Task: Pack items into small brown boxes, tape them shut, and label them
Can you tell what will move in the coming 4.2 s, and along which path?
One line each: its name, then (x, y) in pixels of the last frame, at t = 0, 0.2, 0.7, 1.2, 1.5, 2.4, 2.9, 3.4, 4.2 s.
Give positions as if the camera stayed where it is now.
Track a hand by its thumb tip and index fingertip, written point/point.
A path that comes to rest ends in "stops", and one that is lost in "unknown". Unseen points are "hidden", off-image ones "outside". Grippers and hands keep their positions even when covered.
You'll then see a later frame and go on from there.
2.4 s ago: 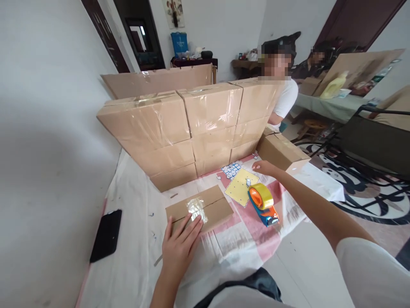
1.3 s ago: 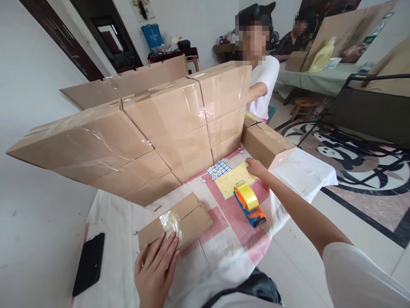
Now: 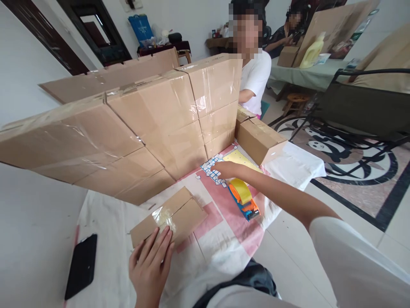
small brown cardboard box: (168, 221) (168, 221) (168, 221) (168, 221) (168, 221) (168, 221) (164, 226) stops
small white label: hidden hidden hidden hidden hidden hidden (203, 207) (188, 209) hidden
left hand: (169, 242)/(172, 231) (169, 242)/(171, 232) (168, 242)/(170, 230) (169, 240)/(171, 231) (169, 241)/(171, 231) (170, 239)/(172, 230) (152, 258)/(154, 248) (146, 264)/(148, 252) (150, 261)/(153, 249)
right hand: (221, 179)/(214, 175) (225, 183)/(217, 180) (225, 183)/(219, 181) (223, 181)/(220, 182) (225, 174)/(224, 175) (217, 179)/(216, 182) (204, 202)/(206, 205) (190, 205)/(191, 209) (195, 224)/(187, 210)

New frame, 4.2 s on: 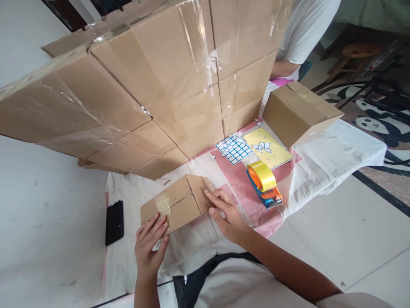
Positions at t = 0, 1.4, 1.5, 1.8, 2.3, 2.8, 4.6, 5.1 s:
small white label: hidden (221, 191) (213, 196) (203, 197) (198, 198) (200, 200) hidden hidden
right hand: (209, 209)/(201, 194) (222, 188)/(221, 191) (212, 192)/(213, 193) (199, 196)/(202, 196) (195, 197)/(200, 196) (201, 200)/(198, 200) (219, 192)/(218, 192) (224, 195)/(218, 199)

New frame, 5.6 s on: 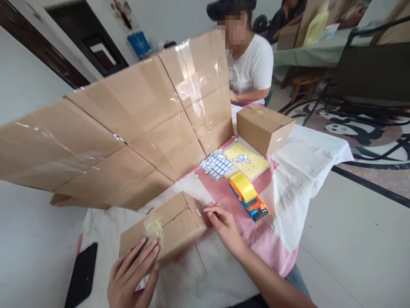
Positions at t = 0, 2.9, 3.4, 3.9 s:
small brown cardboard box: (70, 202) (70, 202) (58, 188) (15, 237)
right hand: (208, 213)/(202, 213) (175, 179)/(177, 165) unknown

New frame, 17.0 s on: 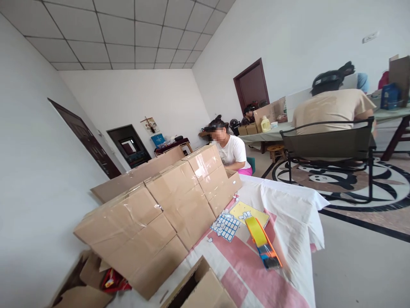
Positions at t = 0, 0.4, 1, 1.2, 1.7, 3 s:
small brown cardboard box: (200, 291) (200, 291) outside outside outside outside
strip of clear tape: hidden hidden outside outside outside (182, 307)

